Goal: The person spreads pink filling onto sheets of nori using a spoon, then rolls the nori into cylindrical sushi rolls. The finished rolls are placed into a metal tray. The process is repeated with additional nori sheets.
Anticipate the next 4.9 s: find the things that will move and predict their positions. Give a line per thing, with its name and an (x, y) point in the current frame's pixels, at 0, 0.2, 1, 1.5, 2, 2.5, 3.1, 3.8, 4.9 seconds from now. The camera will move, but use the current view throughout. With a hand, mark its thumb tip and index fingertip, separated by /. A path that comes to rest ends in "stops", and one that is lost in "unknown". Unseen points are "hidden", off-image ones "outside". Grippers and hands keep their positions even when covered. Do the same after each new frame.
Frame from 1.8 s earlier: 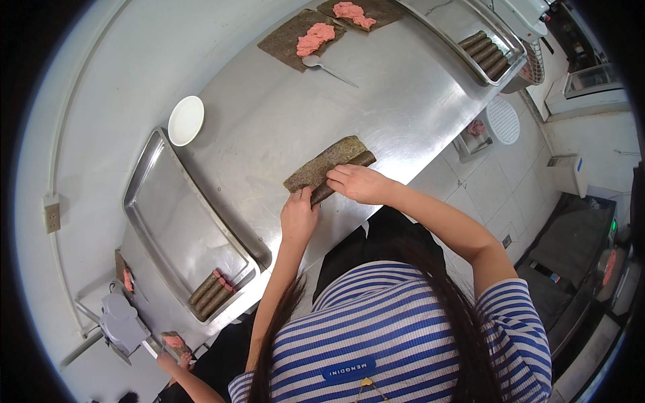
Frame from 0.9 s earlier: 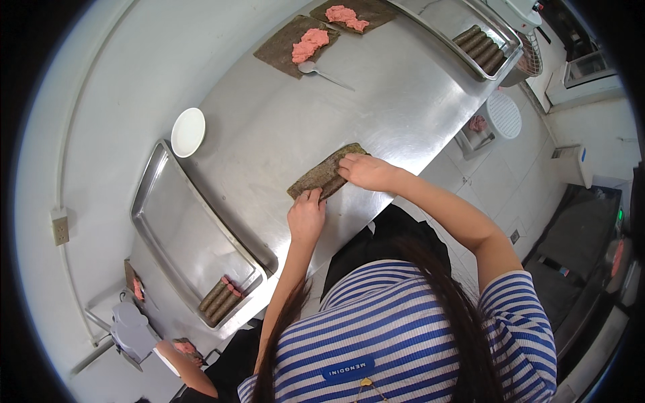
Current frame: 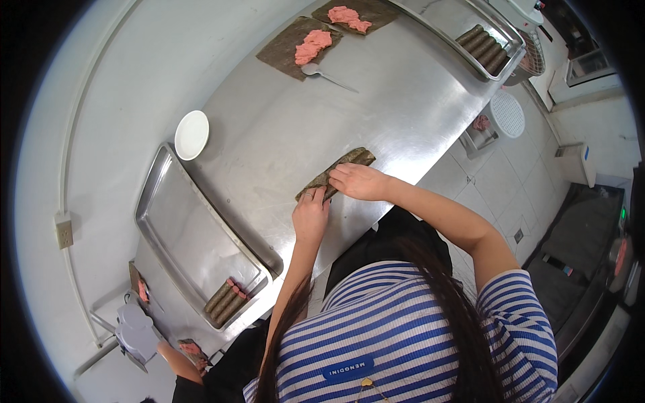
filled nori roll: (335, 175) (336, 177) (337, 179) (343, 174) (339, 177) (342, 179) (340, 183) (270, 175) (275, 173)
left hand: (328, 201)/(324, 189) (327, 201)/(324, 189) (323, 207)/(318, 195) (323, 202)/(320, 191) (323, 199)/(317, 181) (322, 197)/(318, 189) (313, 205)/(305, 188) (282, 191)/(267, 173) (284, 189)/(272, 172)
right hand: (344, 188)/(338, 182) (353, 181)/(348, 174) (347, 186)/(337, 180) (377, 167)/(367, 156) (344, 187)/(330, 177) (371, 173)/(360, 163) (353, 191)/(341, 179) (285, 178)/(273, 166) (231, 114)/(212, 122)

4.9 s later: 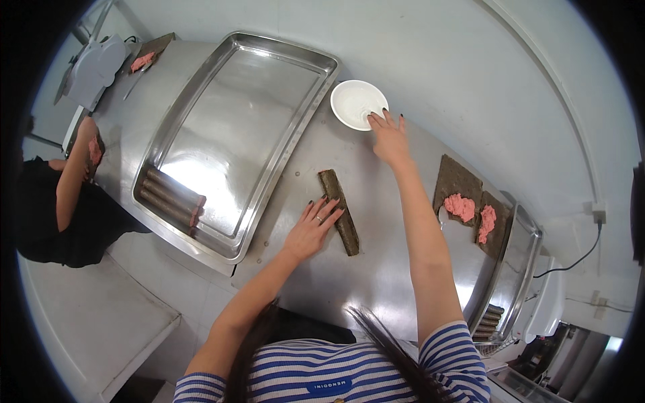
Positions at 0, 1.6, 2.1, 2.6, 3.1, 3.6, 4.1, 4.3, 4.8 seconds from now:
left hand: (326, 226)/(340, 209) (324, 228)/(338, 209) (324, 229)/(337, 208) (327, 228)/(339, 208) (326, 228)/(338, 208) (329, 228)/(339, 208) (328, 227)/(339, 207) (327, 226)/(338, 207) (320, 210)/(336, 197)
right hand: (383, 139)/(371, 118) (367, 194)/(355, 180) (360, 142)/(356, 126) (375, 262)/(361, 248) (356, 129)/(363, 113) (367, 231)/(356, 212) (373, 267)/(364, 250) (367, 252)/(363, 235) (341, 232)/(345, 213)

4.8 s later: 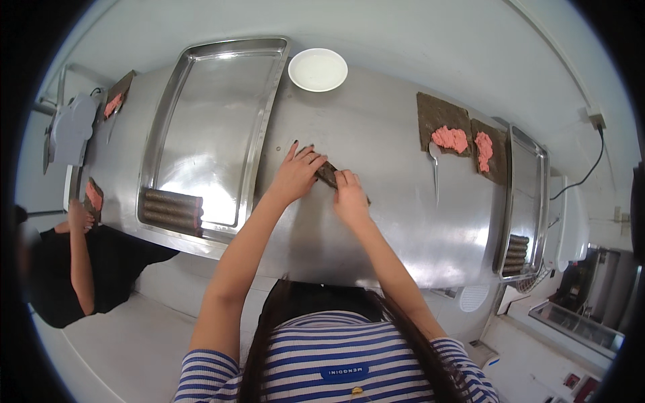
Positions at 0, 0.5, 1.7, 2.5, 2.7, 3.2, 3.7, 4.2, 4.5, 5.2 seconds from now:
filled nori roll: (332, 176) (340, 194) (339, 190) (339, 194) (338, 193) (338, 195) (336, 196) (337, 195) (338, 194) (345, 193)
metal spoon: (436, 166) (436, 166) (436, 166) (436, 167) (433, 165) (411, 221) (413, 207) (410, 210) (408, 209) (339, 159)
left hand: (312, 177)/(324, 160) (316, 200)/(320, 190) (316, 192)/(319, 183) (327, 198)/(331, 187) (352, 203)/(358, 190) (367, 206)/(370, 193) (368, 205)/(371, 193) (369, 204)/(373, 194) (371, 203)/(374, 193) (350, 205)/(351, 188)
right hand: (339, 194)/(338, 175) (340, 204)/(337, 190) (340, 198)/(339, 185) (422, 190)/(428, 181) (433, 176)/(437, 172) (412, 226)/(408, 223) (405, 213)/(407, 212) (408, 215)/(408, 211) (401, 212)/(406, 211) (359, 149)/(349, 150)

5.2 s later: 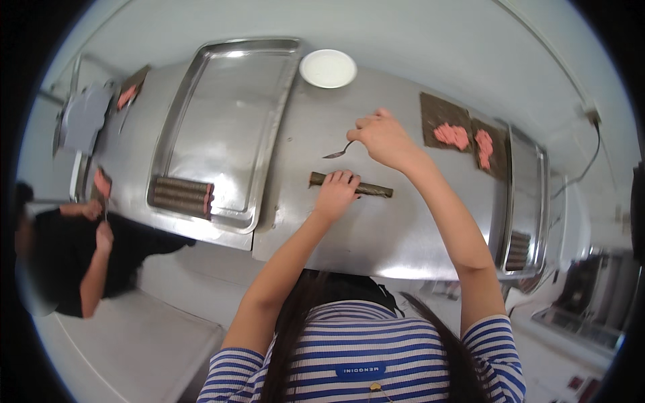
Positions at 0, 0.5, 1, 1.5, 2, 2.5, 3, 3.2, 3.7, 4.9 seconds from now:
filled nori roll: (352, 185) (365, 185) (366, 187) (362, 185) (362, 185) (358, 186) (348, 185) (343, 185) (323, 182) (335, 196)
metal spoon: (348, 146) (304, 159) (311, 156) (316, 147) (306, 163) (314, 150) (435, 154) stops
left hand: (356, 196)/(357, 180) (363, 191)/(362, 180) (363, 191)/(362, 182) (361, 193)/(360, 181) (360, 194)/(361, 179) (355, 197)/(360, 178) (329, 197)/(337, 176) (319, 195)/(327, 174) (305, 187)/(311, 172) (316, 202)/(318, 191)
right hand: (366, 138)/(356, 140) (312, 141)/(311, 148) (309, 139)/(313, 138) (321, 132)/(326, 133) (312, 149)/(317, 150) (345, 142)/(329, 140) (435, 169)/(434, 159) (434, 168)/(433, 160) (343, 195)/(342, 185) (362, 201)/(359, 195)

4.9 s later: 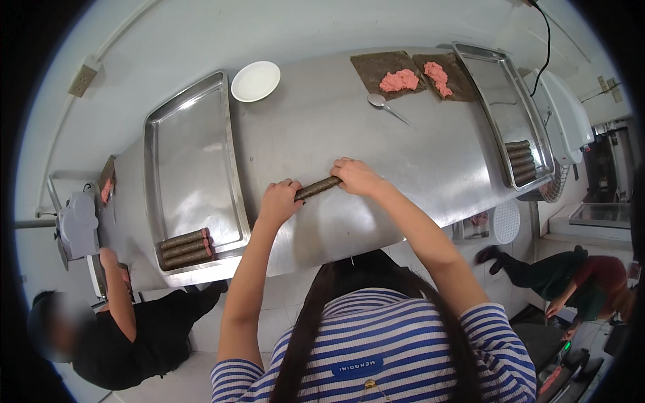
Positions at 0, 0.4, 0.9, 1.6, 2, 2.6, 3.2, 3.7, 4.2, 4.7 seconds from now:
filled nori roll: (315, 188) (337, 213) (366, 238) (372, 234) (372, 235) (479, 160) (500, 137) (497, 143) stops
left hand: (300, 202)/(297, 191) (323, 231)/(318, 220) (363, 258)/(350, 251) (371, 259)/(360, 257) (365, 258)/(355, 250) (465, 173)/(460, 162) (490, 140)/(484, 134) (486, 146)/(480, 138) stops
right hand: (343, 182)/(337, 178) (361, 201)/(355, 199) (381, 217)/(377, 218) (394, 212)/(383, 209) (393, 212)/(385, 211) (494, 157)/(489, 150) (512, 138)/(506, 133) (509, 143)/(501, 137) (501, 144)/(494, 140) (500, 144)/(493, 138)

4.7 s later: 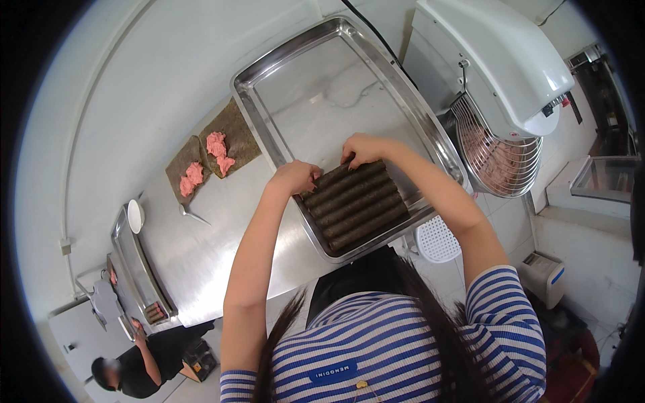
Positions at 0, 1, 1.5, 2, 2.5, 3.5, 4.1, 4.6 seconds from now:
left hand: (309, 190)/(314, 180) (328, 178)/(329, 167) (286, 175)/(294, 164) (323, 192)/(318, 176) (321, 186)/(318, 173) (319, 186)/(325, 174) (305, 188)/(314, 177) (349, 198)/(332, 171)
right hand: (352, 170)/(342, 163) (363, 157)/(357, 154) (384, 132)/(373, 131) (348, 166)/(334, 159) (389, 138)/(379, 133) (357, 165)/(341, 161) (367, 156)/(358, 151) (340, 174)/(335, 149)

